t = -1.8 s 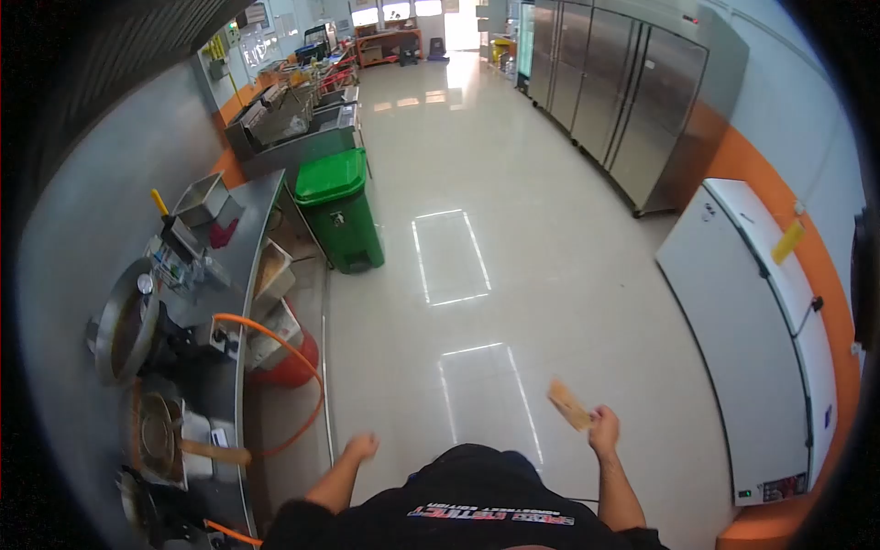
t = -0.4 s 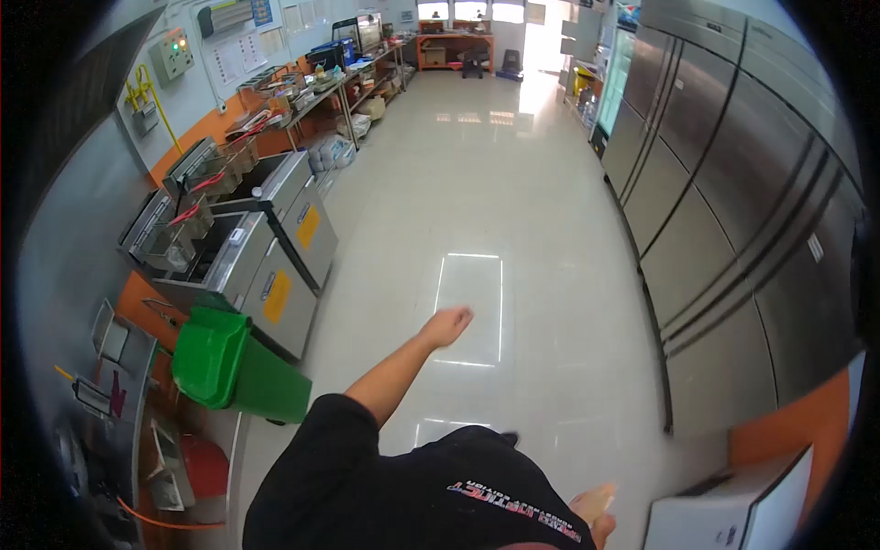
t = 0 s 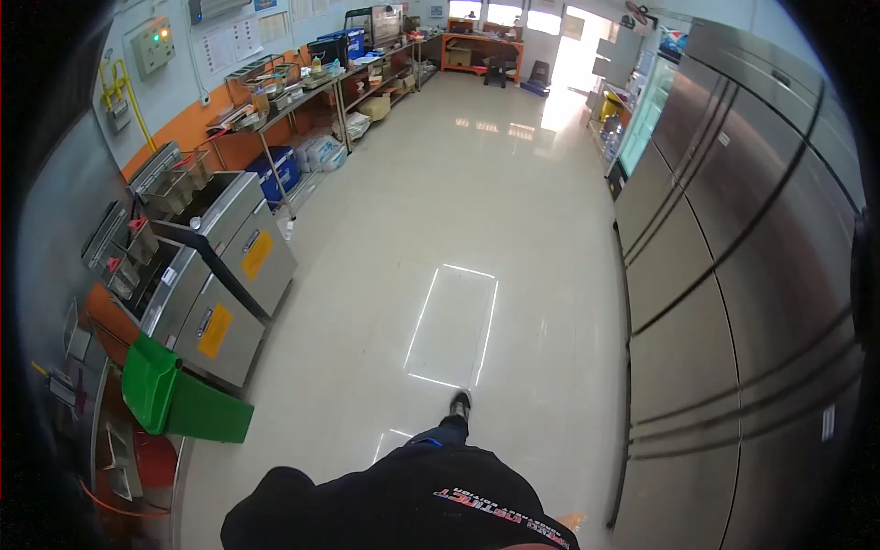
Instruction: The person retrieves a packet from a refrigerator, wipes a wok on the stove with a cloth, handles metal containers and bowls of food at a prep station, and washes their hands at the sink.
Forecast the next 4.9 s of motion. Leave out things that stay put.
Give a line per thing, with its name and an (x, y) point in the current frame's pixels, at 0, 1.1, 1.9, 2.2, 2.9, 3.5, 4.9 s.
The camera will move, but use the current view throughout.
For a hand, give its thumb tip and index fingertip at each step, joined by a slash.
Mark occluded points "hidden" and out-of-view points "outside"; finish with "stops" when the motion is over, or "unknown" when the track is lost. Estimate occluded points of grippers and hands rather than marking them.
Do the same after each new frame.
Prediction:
clear packet of orange-brown food: (569, 522) (654, 333) (639, 249) (610, 253) (640, 234) (661, 219) hidden
stainless steel refrigerator door: (665, 258) (665, 258) (670, 258) (662, 242) (647, 250) (652, 273) (683, 203)
left hand: (307, 465)/(305, 462) (616, 190)/(612, 190) (672, 192)/(677, 193) (656, 185)/(660, 188) (643, 193)/(645, 201) (643, 203)/(643, 216) (654, 176)/(662, 184)
right hand: (568, 523)/(564, 525) (658, 338)/(655, 341) (644, 251)/(642, 253) (610, 254)/(607, 254) (573, 240)/(572, 241) (662, 221)/(660, 220) (667, 154)/(664, 156)

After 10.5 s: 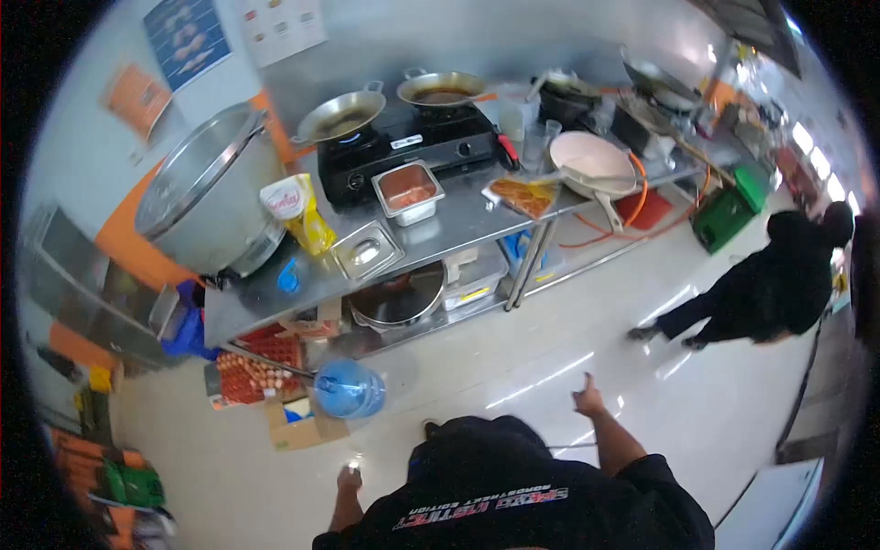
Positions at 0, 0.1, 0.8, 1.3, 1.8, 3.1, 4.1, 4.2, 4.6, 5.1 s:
maroon cloth: hidden hidden (707, 131) (707, 131) (707, 131) (796, 349) (680, 406) (650, 381) (548, 279) (507, 200)
left hand: (359, 463)/(357, 464) (350, 430)/(346, 430) (535, 340)/(530, 345) (627, 277)/(624, 282) (680, 263)/(675, 263) (755, 269)/(749, 268) (681, 414)/(672, 418) (653, 405)/(643, 402) (553, 261)/(550, 257) (356, 181)/(358, 188)
right hand: (577, 391)/(589, 369) (588, 403)/(603, 384) (724, 308)/(729, 309) (747, 207)/(749, 212) (717, 149)/(719, 148) (792, 331)/(788, 333) (672, 391)/(664, 398) (650, 355)/(636, 363) (548, 288)/(531, 278) (512, 187)/(505, 181)

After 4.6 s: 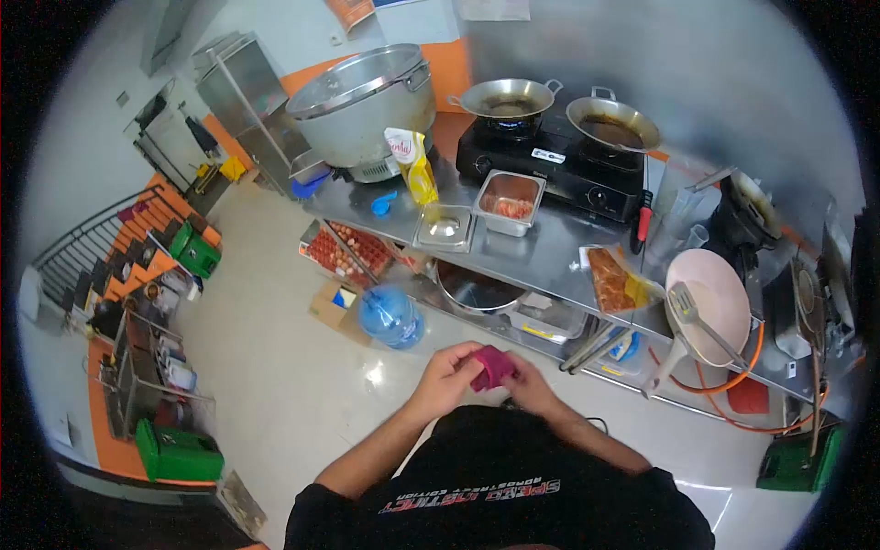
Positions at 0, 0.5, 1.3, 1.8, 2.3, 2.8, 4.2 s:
maroon cloth: (491, 367) (552, 272) (537, 266) (461, 170) (449, 155) (438, 154) (501, 278)
left hand: (480, 356)/(489, 350) (466, 165)/(468, 171) (484, 158)/(479, 158) (455, 151)/(466, 132) (422, 146)/(428, 144) (394, 144)/(396, 140) (493, 254)/(496, 246)
right hand: (492, 375)/(490, 354) (557, 262)/(564, 252) (549, 252)/(562, 247) (471, 163)/(479, 152) (475, 137)/(472, 142) (490, 126)/(496, 132) (524, 295)/(530, 287)

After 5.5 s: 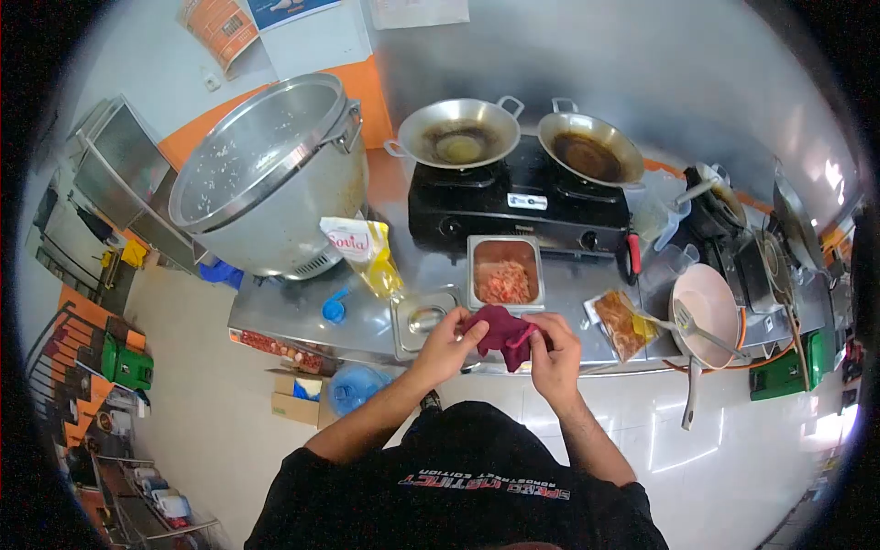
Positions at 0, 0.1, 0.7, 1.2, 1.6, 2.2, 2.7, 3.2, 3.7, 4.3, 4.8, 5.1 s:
maroon cloth: (500, 334) (479, 318) (402, 256) (388, 227) (419, 205) (378, 173) (384, 156) (390, 157) (429, 172) (449, 183) (438, 174) (441, 164)
silver two-handled wok with pale oil: (459, 135) (459, 135) (459, 135) (459, 135) (459, 135) (459, 135) (459, 135) (452, 134) (447, 132) (436, 128) stops
left hand: (478, 312)/(478, 321) (447, 292)/(452, 302) (417, 272)/(399, 263) (390, 268)/(391, 229) (345, 295)/(346, 267) (296, 314)/(290, 305) (301, 312)/(292, 302) stops
right hand: (531, 329)/(528, 312) (505, 315)/(501, 303) (440, 248)/(415, 249) (396, 247)/(399, 226) (434, 197)/(430, 193) (392, 160)/(384, 156) (391, 147)/(386, 144) (396, 142)/(392, 150) (435, 154)/(435, 156) (458, 167)/(463, 171) (436, 161)/(455, 162) (432, 159)/(449, 158)

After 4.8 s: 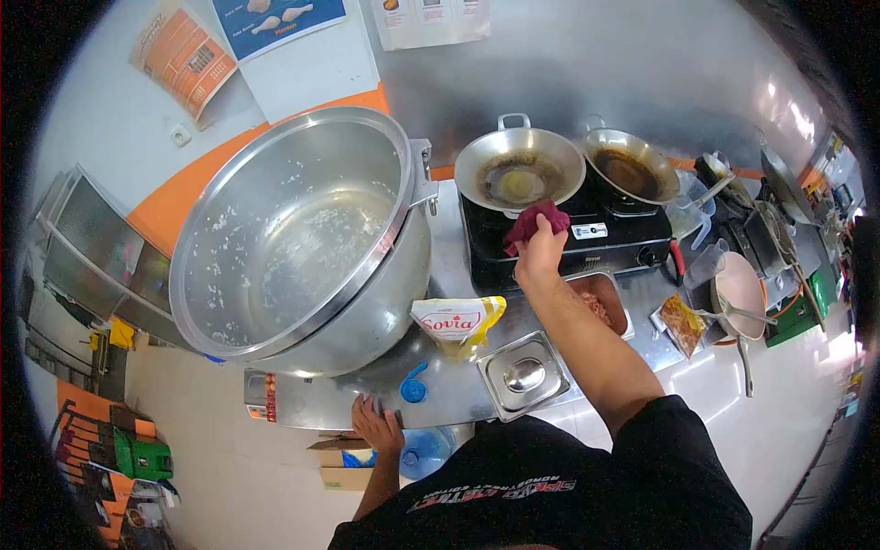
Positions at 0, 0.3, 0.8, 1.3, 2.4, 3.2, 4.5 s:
maroon cloth: (535, 225) (534, 213) (530, 215) (522, 216) (544, 205) (679, 301) (698, 350)
silver two-handled wok with pale oil: (520, 170) (520, 170) (516, 167) (513, 165) (514, 164) (633, 248) (673, 316)
left hand: (388, 406)/(370, 395) (389, 407)/(370, 396) (389, 407)/(370, 396) (390, 406)/(370, 395) (389, 407)/(370, 396) (411, 500)/(391, 492) unknown
right hand: (534, 211)/(549, 209) (525, 209)/(537, 205) (532, 200)/(534, 205) (525, 200)/(524, 202) (549, 191)/(546, 188) (693, 286)/(685, 280) (703, 342)/(704, 338)

